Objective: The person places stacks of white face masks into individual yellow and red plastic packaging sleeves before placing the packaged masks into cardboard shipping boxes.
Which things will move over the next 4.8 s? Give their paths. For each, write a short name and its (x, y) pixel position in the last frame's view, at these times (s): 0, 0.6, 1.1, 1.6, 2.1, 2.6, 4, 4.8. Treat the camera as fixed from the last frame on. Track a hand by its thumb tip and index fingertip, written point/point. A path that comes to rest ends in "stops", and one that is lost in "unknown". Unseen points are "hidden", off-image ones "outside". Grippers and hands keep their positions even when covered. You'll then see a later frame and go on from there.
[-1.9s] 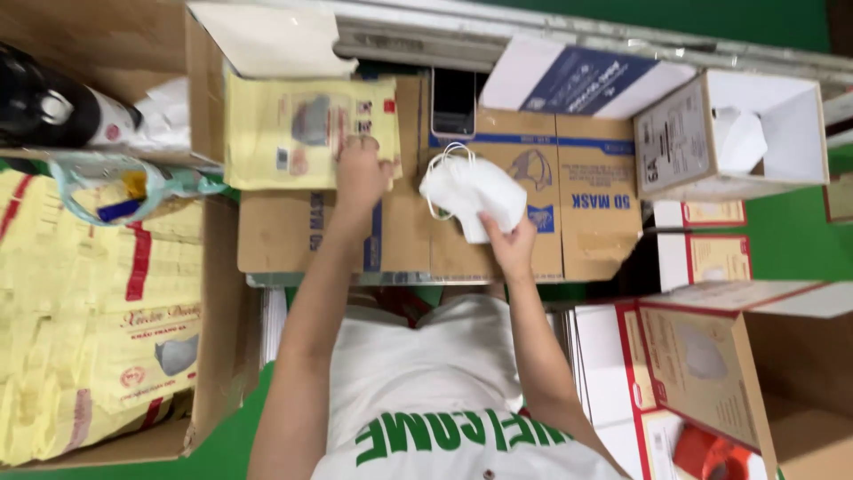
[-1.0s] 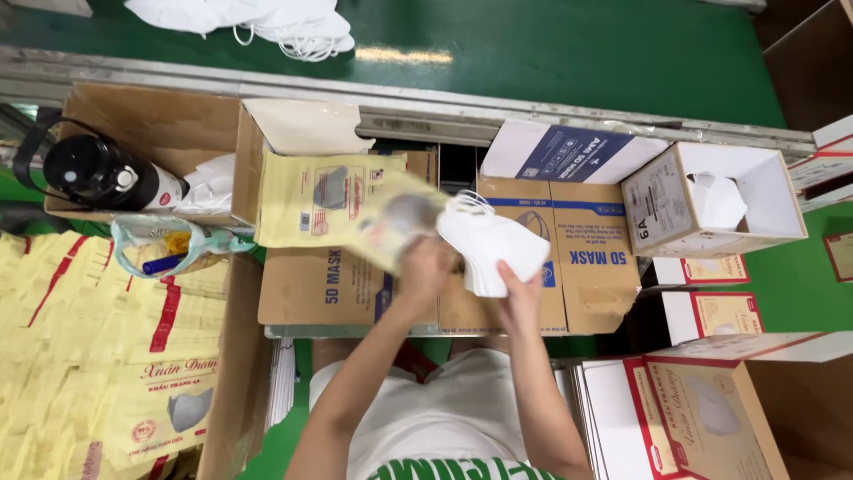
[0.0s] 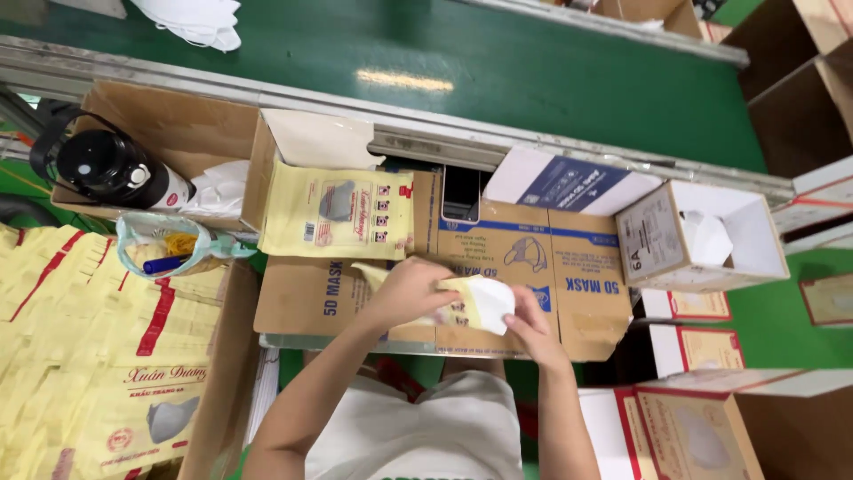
yellow and red plastic sleeve: (433, 296) (433, 315) (416, 317) (453, 316) (650, 235) (646, 243) stops
stack of white face masks: (193, 19) (193, 19) (193, 19) (193, 19) (193, 19) (193, 19) (193, 19) (336, 36)
left hand: (463, 302)/(455, 292) (427, 276)/(417, 284) (424, 287)/(414, 285) (456, 292)/(457, 283) (478, 319)/(479, 290) (478, 314)/(478, 287) (467, 304)/(470, 284) (354, 53)/(354, 41)
right hand: (493, 324)/(494, 291) (490, 304)/(489, 281) (459, 297)/(456, 294) (488, 313)/(497, 286) (664, 258)/(673, 235) (490, 289)/(491, 280) (482, 295)/(482, 288) (483, 291)/(483, 286)

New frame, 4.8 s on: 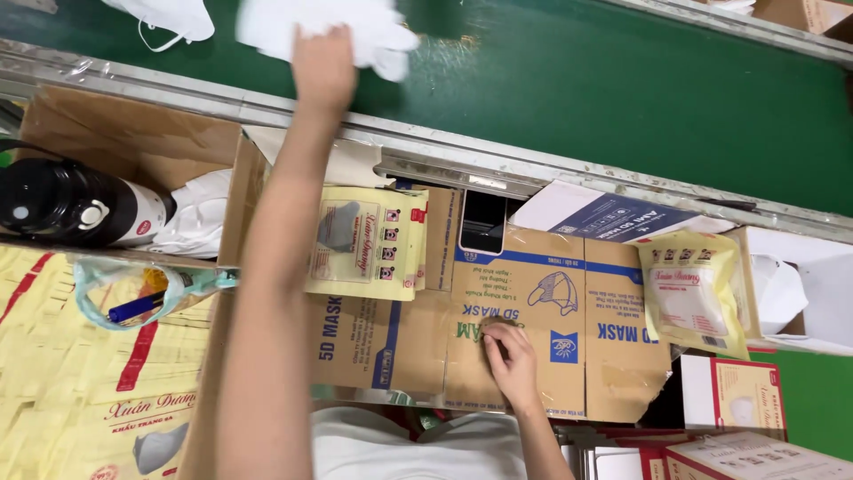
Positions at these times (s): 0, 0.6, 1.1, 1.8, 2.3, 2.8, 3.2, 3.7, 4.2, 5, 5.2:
stack of white face masks: (328, 29) (489, 334) (487, 325) (502, 327) (493, 339) (492, 346) (499, 360) (547, 407) hidden hidden hidden
yellow and red plastic sleeve: (360, 240) (360, 240) (360, 240) (334, 236) (331, 230) (418, 264) (479, 284) (482, 396) (449, 384) (478, 371) (534, 313)
left hand: (348, 54)/(347, 39) (478, 365)/(472, 281) (483, 359)/(462, 281) (405, 273)/(401, 258) (389, 245)/(373, 239) (447, 321)/(448, 311) (461, 337)/(461, 327) (479, 403)/(485, 375) (484, 378)/(475, 368) (478, 343)/(481, 335) (470, 311)/(468, 285)
right hand: (488, 338)/(488, 332) (492, 371)/(514, 325) (464, 368)/(524, 309) (509, 346)/(521, 331) (500, 359)/(512, 339) (498, 352)/(506, 334) (518, 363)/(532, 346) (530, 412)/(549, 372) (506, 396)/(497, 382) (522, 383)/(537, 353) (575, 355)/(602, 324)

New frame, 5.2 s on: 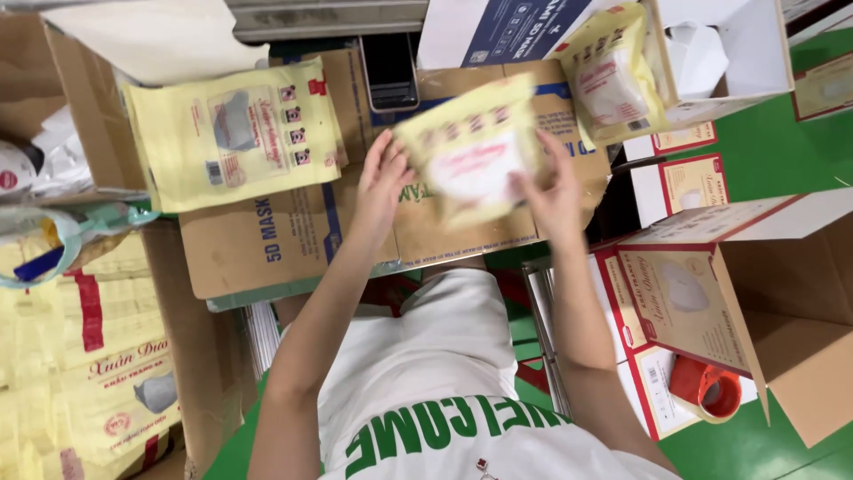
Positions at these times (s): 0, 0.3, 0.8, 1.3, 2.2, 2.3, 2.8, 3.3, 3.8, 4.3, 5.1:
yellow and red plastic sleeve: (473, 151) (585, 78) (589, 89) stops
left hand: (403, 164)/(396, 139) (413, 198)/(395, 161) (409, 212)/(409, 190) (413, 215)/(414, 199) (410, 216)/(413, 201) (410, 216)/(413, 201) (410, 217)/(412, 201) (411, 217)/(413, 202) (408, 217)/(411, 202) (403, 216)/(404, 201) outside
right hand: (519, 175)/(540, 134) (611, 93)/(623, 53) (436, 190)/(438, 165) (447, 190)/(447, 176) (448, 192)/(448, 181) stops

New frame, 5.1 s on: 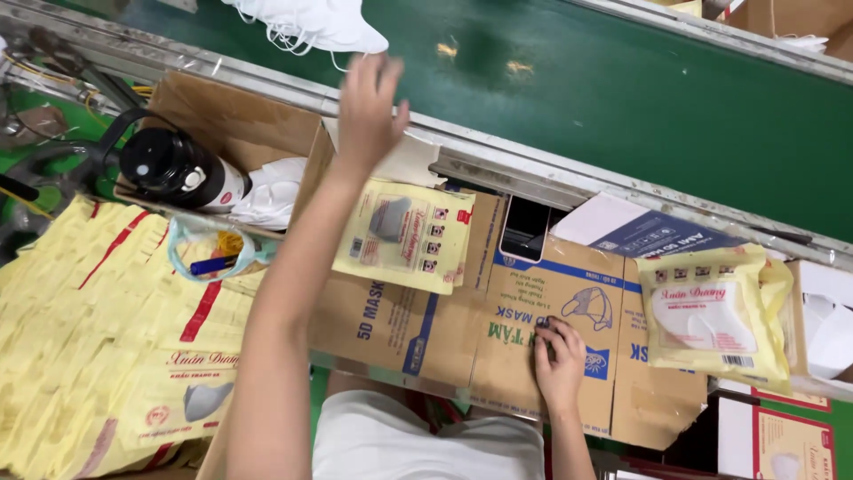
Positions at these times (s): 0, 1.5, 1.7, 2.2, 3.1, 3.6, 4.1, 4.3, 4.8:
stack of white face masks: (313, 20) (550, 362) (548, 349) (563, 349) (547, 358) (567, 375) (609, 421) (582, 401) hidden
yellow and red plastic sleeve: (400, 233) (400, 233) (400, 233) (400, 233) (495, 277) (527, 288) (497, 363) (482, 365) (499, 349)
left hand: (406, 108)/(400, 65) (522, 366)/(521, 296) (518, 356)/(517, 301) (469, 293)/(468, 286) (490, 318)/(493, 304) (510, 335)/(510, 325) (529, 376)/(522, 355) (526, 367)/(517, 349) (524, 325)/(516, 325)
right hand: (540, 339)/(541, 332) (515, 362)/(574, 318) (513, 356)/(567, 316) (547, 353)/(560, 340) (529, 340)/(539, 328) (558, 356)/(575, 342) (562, 384)/(585, 345) (558, 389)/(569, 350) (553, 379)/(552, 368)

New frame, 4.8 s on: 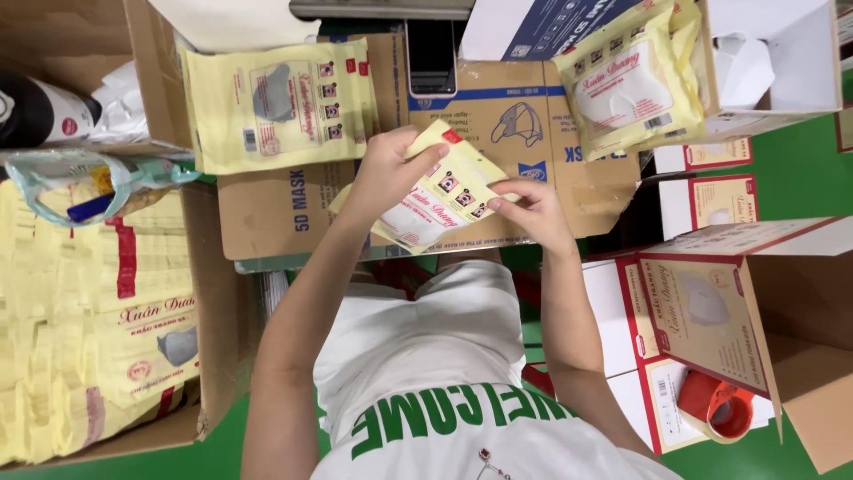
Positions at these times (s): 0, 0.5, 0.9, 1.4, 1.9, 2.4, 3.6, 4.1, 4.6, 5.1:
yellow and red plastic sleeve: (429, 191) (427, 203) (461, 176) (620, 82) (618, 92) stops
left hand: (443, 153)/(437, 159) (443, 171)/(443, 161) (440, 143)/(444, 134) (449, 203)/(438, 161) (436, 197)/(434, 169) stops
right hand: (494, 205)/(491, 194) (481, 193)/(482, 188) (495, 192)/(521, 147) (605, 89)/(623, 31) (452, 183)/(452, 171) (450, 184)/(450, 175) stops

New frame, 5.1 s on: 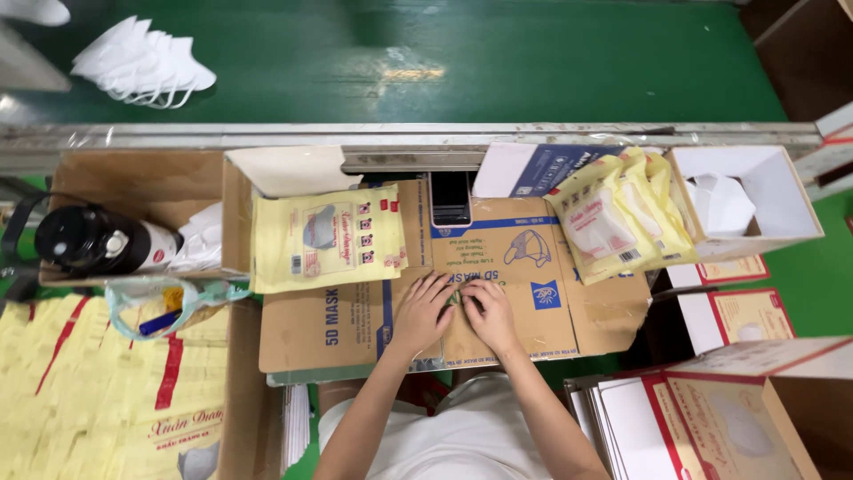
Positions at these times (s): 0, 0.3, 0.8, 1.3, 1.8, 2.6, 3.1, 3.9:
stack of white face masks: (144, 63) (144, 63) (144, 63) (144, 63) (144, 63) (338, 64) (396, 236) (469, 281)
left hand: (451, 308)/(452, 285) (452, 307)/(454, 283) (451, 306)/(453, 283) (450, 306)/(452, 284) (448, 299)/(449, 279) (347, 88)/(350, 63) (398, 252)/(400, 250) (474, 317)/(437, 239)
right hand: (466, 299)/(466, 292) (466, 299)/(466, 293) (466, 298)/(465, 292) (467, 298)/(466, 292) (467, 297)/(467, 290) (469, 291)/(469, 282) (534, 273)/(541, 252) (461, 308)/(505, 248)

